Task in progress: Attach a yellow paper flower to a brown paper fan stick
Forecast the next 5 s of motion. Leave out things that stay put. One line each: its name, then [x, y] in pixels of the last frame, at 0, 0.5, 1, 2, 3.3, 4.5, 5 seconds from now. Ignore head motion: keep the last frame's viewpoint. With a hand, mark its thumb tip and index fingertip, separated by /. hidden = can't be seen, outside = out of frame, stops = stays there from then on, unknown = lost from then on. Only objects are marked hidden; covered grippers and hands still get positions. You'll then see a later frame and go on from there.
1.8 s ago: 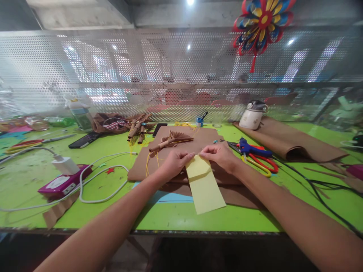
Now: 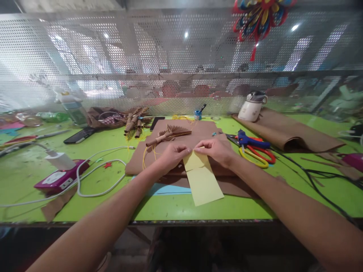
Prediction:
large yellow paper sheet: [203, 179] [203, 179] [202, 177] [200, 171] [191, 137] [193, 150] [195, 151]
left hand: [193, 151]/[190, 159] [193, 151]/[190, 159] [192, 151]/[189, 158] [190, 145]/[186, 148] [166, 130]/[165, 126] [186, 160]/[190, 163] [186, 160]/[191, 165]
right hand: [195, 151]/[194, 152] [195, 151]/[194, 153] [200, 147]/[200, 150] [200, 142]/[202, 145] [204, 140]/[206, 138] [262, 154]/[262, 156] unknown

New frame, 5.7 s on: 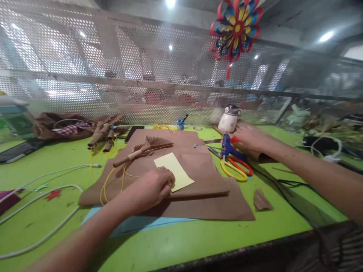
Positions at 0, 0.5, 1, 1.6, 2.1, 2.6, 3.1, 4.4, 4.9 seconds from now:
large yellow paper sheet: [175, 172] [174, 172] [174, 172] [188, 185] [190, 184] [189, 184] [184, 174] [189, 176] [190, 176]
orange utility knife: [230, 140] [239, 132] [219, 174] [228, 184] [235, 193] [238, 201] [230, 188] [229, 201] [228, 202]
left hand: [169, 184]/[173, 189] [180, 191]/[178, 191] [174, 189]/[171, 196] [184, 210]/[176, 211] [185, 195]/[185, 194] [190, 201]/[195, 187] [188, 192]/[190, 186] [194, 214]/[190, 199] [195, 215]/[190, 200]
right hand: [238, 141]/[237, 140] [242, 134]/[247, 135] [229, 178]/[229, 183] [232, 182]/[225, 180] [241, 191]/[231, 188] [244, 199]/[233, 196] [236, 187]/[228, 186] [236, 211]/[222, 201] [235, 213]/[223, 206]

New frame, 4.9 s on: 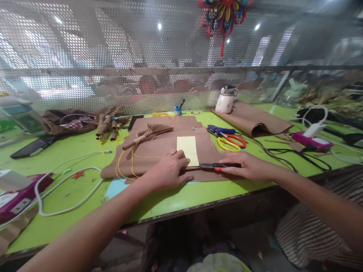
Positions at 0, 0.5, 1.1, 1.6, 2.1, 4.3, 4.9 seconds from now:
orange utility knife: [220, 166] [226, 166] [218, 156] [220, 153] [221, 157] [206, 174] [205, 176]
left hand: [194, 178]/[190, 169] [191, 173]/[190, 161] [187, 169]/[181, 168] [182, 166]/[179, 169] [180, 166]/[178, 171] [178, 165]/[190, 169] [178, 166]/[188, 169]
right hand: [225, 172]/[217, 171] [235, 172]/[225, 167] [226, 160]/[218, 155] [228, 157]/[220, 153] [230, 161]/[221, 155] [214, 176]/[206, 171] [212, 180]/[205, 174]

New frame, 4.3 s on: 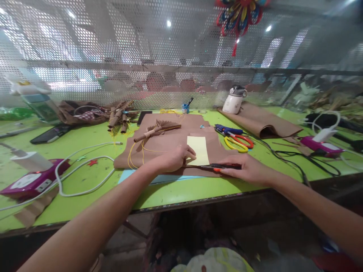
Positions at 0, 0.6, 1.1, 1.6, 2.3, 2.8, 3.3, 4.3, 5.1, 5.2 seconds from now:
large yellow paper sheet: [198, 150] [198, 151] [198, 151] [196, 149] [192, 139] [199, 149] [204, 150] [224, 185] [206, 169] [205, 168]
orange utility knife: [217, 167] [215, 169] [240, 149] [199, 126] [200, 136] stops
left hand: [186, 159]/[198, 163] [187, 160]/[196, 164] [188, 160]/[197, 163] [199, 164]/[196, 163] [174, 136]/[183, 133] [176, 137]/[183, 136] [189, 150]/[192, 146] [186, 167]/[188, 157] [180, 152]/[179, 154] [180, 152]/[179, 154]
right hand: [223, 171]/[214, 166] [221, 175]/[213, 169] [243, 151]/[237, 144] [201, 131]/[200, 128] [200, 128]/[197, 126] [192, 140]/[187, 135] [197, 139]/[193, 133] [236, 196]/[223, 179] [214, 164]/[204, 157] [216, 162]/[207, 156]

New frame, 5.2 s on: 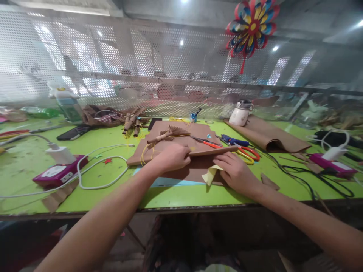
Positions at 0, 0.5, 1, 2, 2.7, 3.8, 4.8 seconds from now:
large yellow paper sheet: [212, 175] [207, 173] [201, 173] [195, 174] stops
left hand: [189, 157]/[187, 159] [189, 159]/[188, 161] [189, 160]/[189, 162] [193, 163]/[187, 165] [192, 149]/[193, 142] [193, 153]/[191, 149] [200, 152]/[199, 155]
right hand: [223, 169]/[214, 163] [222, 173]/[214, 171] [218, 178]/[211, 174] [218, 162]/[212, 164] [201, 150]/[194, 146] [198, 157]/[195, 155] [196, 151]/[199, 153]

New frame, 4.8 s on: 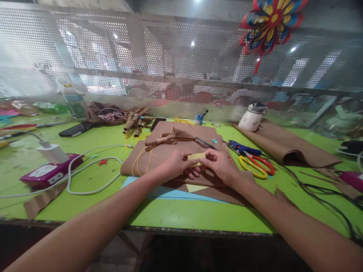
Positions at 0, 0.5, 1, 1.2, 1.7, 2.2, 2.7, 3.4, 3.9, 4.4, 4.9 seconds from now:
left hand: [203, 162]/[202, 164] [203, 161]/[200, 164] [203, 166]/[201, 165] [204, 166]/[201, 166] [201, 163]/[200, 169] [202, 165]/[201, 168] [198, 162]/[200, 163] [194, 162]/[195, 164] [194, 163]/[194, 164] [196, 161]/[192, 162] [197, 162]/[196, 165]
right hand: [199, 160]/[203, 161] [200, 160]/[200, 163] [200, 160]/[203, 166] [199, 160]/[202, 166] [200, 162]/[200, 166] [199, 162]/[199, 164] [201, 159]/[205, 165] [204, 160]/[200, 143] [203, 165]/[197, 162] [200, 165]/[196, 161] [202, 160]/[200, 162]

